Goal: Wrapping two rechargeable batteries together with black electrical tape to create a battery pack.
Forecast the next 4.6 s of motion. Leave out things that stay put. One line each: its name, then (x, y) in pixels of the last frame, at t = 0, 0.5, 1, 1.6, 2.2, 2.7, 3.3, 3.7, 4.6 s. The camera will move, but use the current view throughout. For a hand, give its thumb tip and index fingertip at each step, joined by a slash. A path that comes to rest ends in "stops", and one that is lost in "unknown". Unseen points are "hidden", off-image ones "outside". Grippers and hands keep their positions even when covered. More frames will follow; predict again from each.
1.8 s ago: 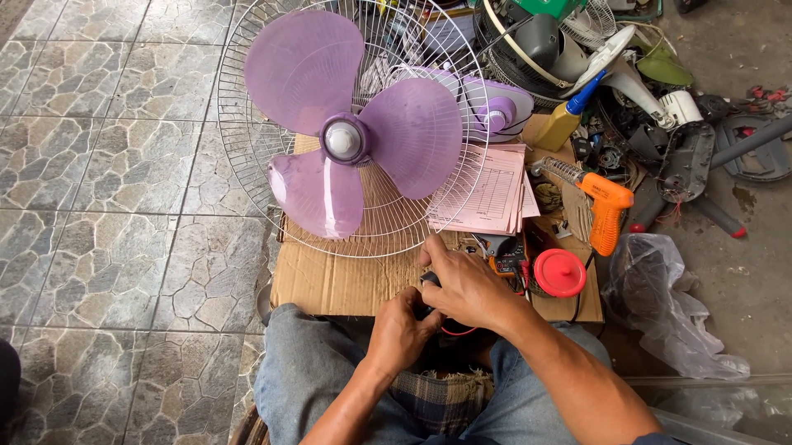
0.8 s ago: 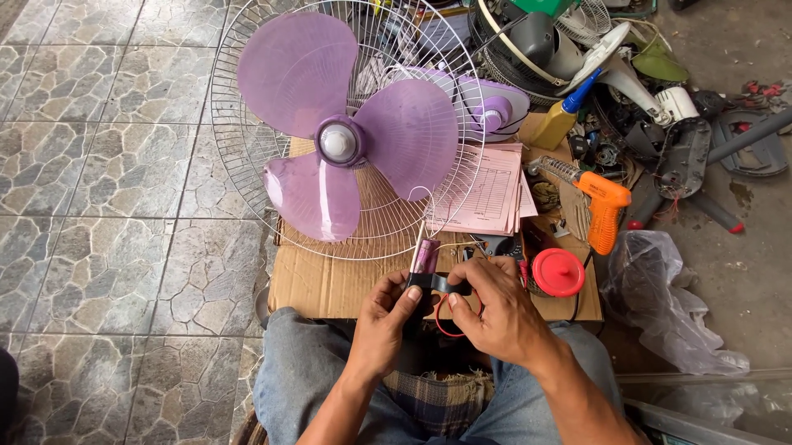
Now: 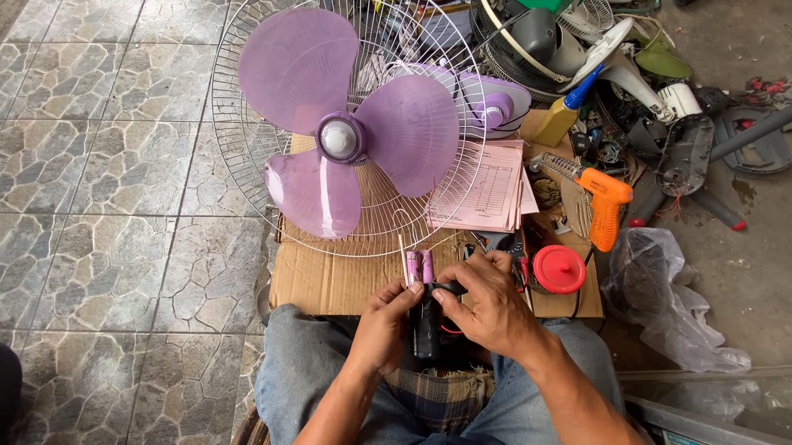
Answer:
roll of black electrical tape: (453, 288) (458, 289) (459, 295) (464, 285) (469, 286) (472, 289) (469, 290) (469, 293) (416, 274)
left hand: (416, 288)/(427, 287) (424, 292)/(433, 286) (422, 299)/(432, 291) (424, 298)/(434, 293) (416, 292)/(429, 293) (417, 293)/(432, 293) (415, 293)/(429, 295) (425, 301)/(434, 293) (426, 305)/(439, 301)
right hand: (437, 294)/(441, 284) (443, 290)/(446, 287) (441, 294)/(444, 291) (453, 291)/(454, 281) (459, 293)/(460, 282) (461, 293)/(462, 285) (459, 296)/(459, 283) (456, 296)/(455, 288) (404, 279)/(401, 262)

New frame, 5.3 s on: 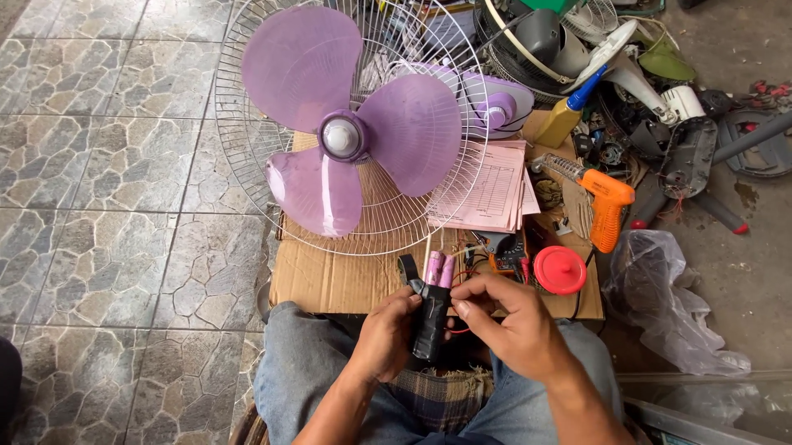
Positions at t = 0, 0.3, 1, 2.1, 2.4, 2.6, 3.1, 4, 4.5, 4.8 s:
pink battery pack with black tape and wires: (432, 305) (432, 306) (442, 322) (438, 316) (429, 304) (428, 301) (430, 302) (435, 306) stops
roll of black electrical tape: (407, 269) (405, 269) (423, 274) (416, 269) (402, 262) (399, 260) (398, 261) (408, 267) stops
left hand: (414, 301)/(429, 296) (416, 306)/(438, 290) (426, 311)/(456, 300) (432, 311)/(443, 306) (414, 298)/(425, 294) (416, 301)/(426, 302) (421, 300)/(432, 290) (422, 298)/(434, 302) (419, 298)/(433, 298) (423, 297)/(434, 295)
right hand: (462, 311)/(454, 301) (463, 306)/(459, 293) (446, 300)/(437, 269) (456, 294)/(448, 270) (459, 312)/(463, 313) (432, 321)/(444, 311) (448, 305)/(453, 305) (446, 290)/(446, 293) (444, 289)/(443, 293) (439, 295)/(438, 297)

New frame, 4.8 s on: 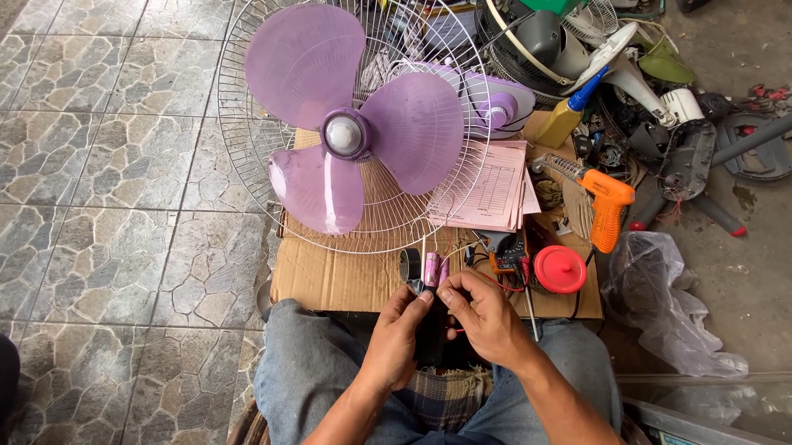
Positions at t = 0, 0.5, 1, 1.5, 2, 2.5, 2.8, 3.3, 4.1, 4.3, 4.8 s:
pink battery pack with black tape and wires: (432, 308) (436, 308) (437, 308) (442, 310) (446, 317) (453, 329) (448, 323) (445, 317) (437, 319) (432, 311) (429, 311)
roll of black electrical tape: (410, 265) (408, 267) (410, 265) (420, 270) (429, 265) (437, 268) (436, 266) (431, 266) (450, 278) (454, 282) (464, 297)
left hand: (426, 296)/(437, 294) (432, 302)/(438, 307) (434, 303)/(434, 311) (441, 312)/(443, 313) (432, 313)/(452, 295) (438, 325)/(462, 309) (435, 321)/(441, 285) (434, 316)/(442, 278) (423, 308)/(434, 278) (416, 304)/(427, 275) (424, 296)/(435, 294)
right hand: (442, 294)/(440, 296) (441, 295)/(443, 297) (446, 299)/(447, 294) (445, 263)/(435, 248) (491, 272)/(484, 249) (448, 265)/(432, 237) (466, 294)/(453, 284) (436, 306)/(444, 235) (468, 295)/(453, 261) (469, 302)/(457, 263) (472, 317)/(471, 305)

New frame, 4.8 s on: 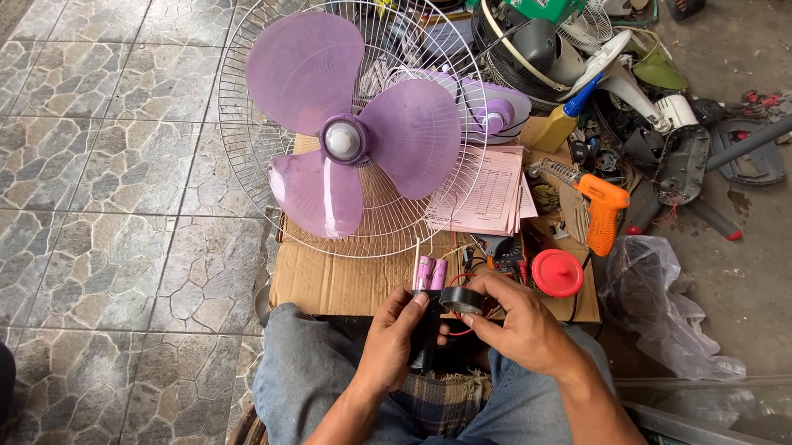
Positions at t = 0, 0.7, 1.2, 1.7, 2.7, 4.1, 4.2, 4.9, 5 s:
pink battery pack with black tape and wires: (427, 313) (434, 321) (439, 320) (441, 321) (445, 321) (442, 320) (443, 320) (445, 330) (446, 331)
roll of black electrical tape: (462, 299) (477, 315) (473, 317) (478, 313) hidden hidden hidden (427, 297) (427, 295)
left hand: (421, 298)/(433, 296) (430, 317)/(441, 302) (439, 314)/(448, 303) (440, 308)/(457, 308) (440, 323)/(446, 310) (440, 321)/(443, 309) (439, 320)/(439, 297) (441, 331)/(426, 312) (442, 333)/(425, 311)
right hand: (469, 319)/(469, 307) (473, 333)/(475, 313) (455, 317)/(464, 311) (455, 317)/(449, 289) (469, 316)/(463, 285) (472, 318)/(461, 289) (473, 317)/(462, 290) (462, 312)/(450, 302) (463, 312)/(448, 298)

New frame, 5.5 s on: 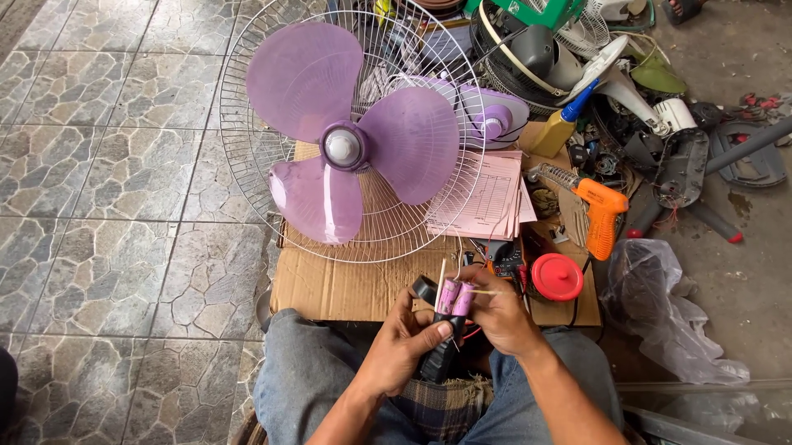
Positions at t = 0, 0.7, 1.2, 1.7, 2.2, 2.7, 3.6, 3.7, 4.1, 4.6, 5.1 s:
pink battery pack with black tape and wires: (445, 330) hidden hidden (439, 310) (436, 313) (438, 316) (436, 319) stops
roll of black electrical tape: (424, 290) (418, 279) (414, 284) (453, 302) (470, 302) (460, 292) (459, 298) (458, 298) (459, 300) (469, 304) hidden
left hand: (446, 330)/(440, 291) (450, 321)/(440, 290) (431, 312)/(436, 294) (433, 306)/(438, 302) (436, 309)/(438, 296) (437, 314)/(442, 299) (431, 306)/(437, 305) (428, 306)/(438, 303) (428, 305)/(441, 303) (426, 306)/(440, 301) (419, 308)/(442, 303)
right hand: (455, 306)/(451, 279) (437, 296)/(426, 247) (422, 295)/(414, 269) (460, 326)/(453, 295) (450, 312)/(468, 306) (449, 307)/(452, 298) (441, 312)/(450, 307) (439, 313)/(448, 308) (440, 312)/(450, 307) (451, 304)/(459, 304) (458, 311)/(458, 299)

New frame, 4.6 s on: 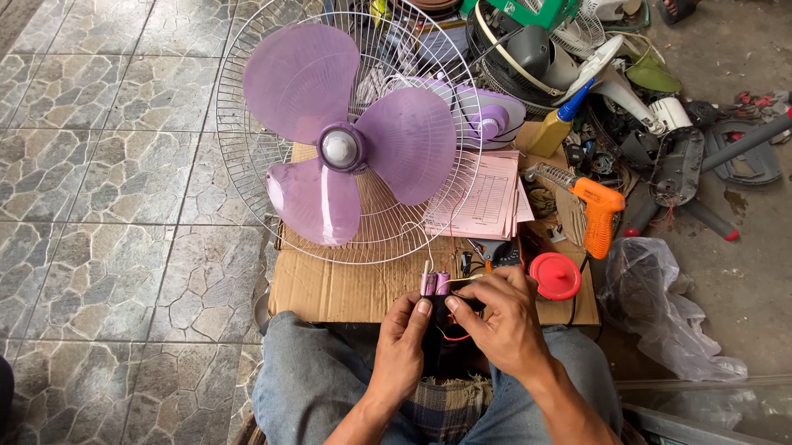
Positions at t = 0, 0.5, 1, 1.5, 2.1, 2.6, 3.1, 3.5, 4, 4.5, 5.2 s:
pink battery pack with black tape and wires: (434, 320) (433, 324) (433, 326) (430, 326) (441, 340) (449, 347) (451, 347) (454, 350) (445, 331) (435, 331) (431, 312)
roll of black electrical tape: (468, 303) hidden hidden hidden (437, 287) (438, 296) (437, 298) (433, 309) (423, 301) (418, 298) (449, 292)
left hand: (425, 306)/(440, 300) (418, 307)/(441, 302) (421, 306)/(436, 307) (423, 313)/(428, 307) (436, 327)/(432, 321) (448, 335)/(443, 332) (453, 337)/(450, 331) (457, 338)/(462, 323) (443, 325)/(443, 306) (434, 316)/(430, 291) (420, 299)/(431, 300)
right hand: (450, 303)/(459, 303) (457, 310)/(458, 298) (452, 311)/(454, 303) (457, 314)/(456, 304) (461, 311)/(448, 300) (473, 307)/(465, 291) (465, 301)/(455, 291) (459, 304)/(452, 293) (465, 295)/(458, 270) (423, 320)/(419, 287) (454, 313)/(443, 287)

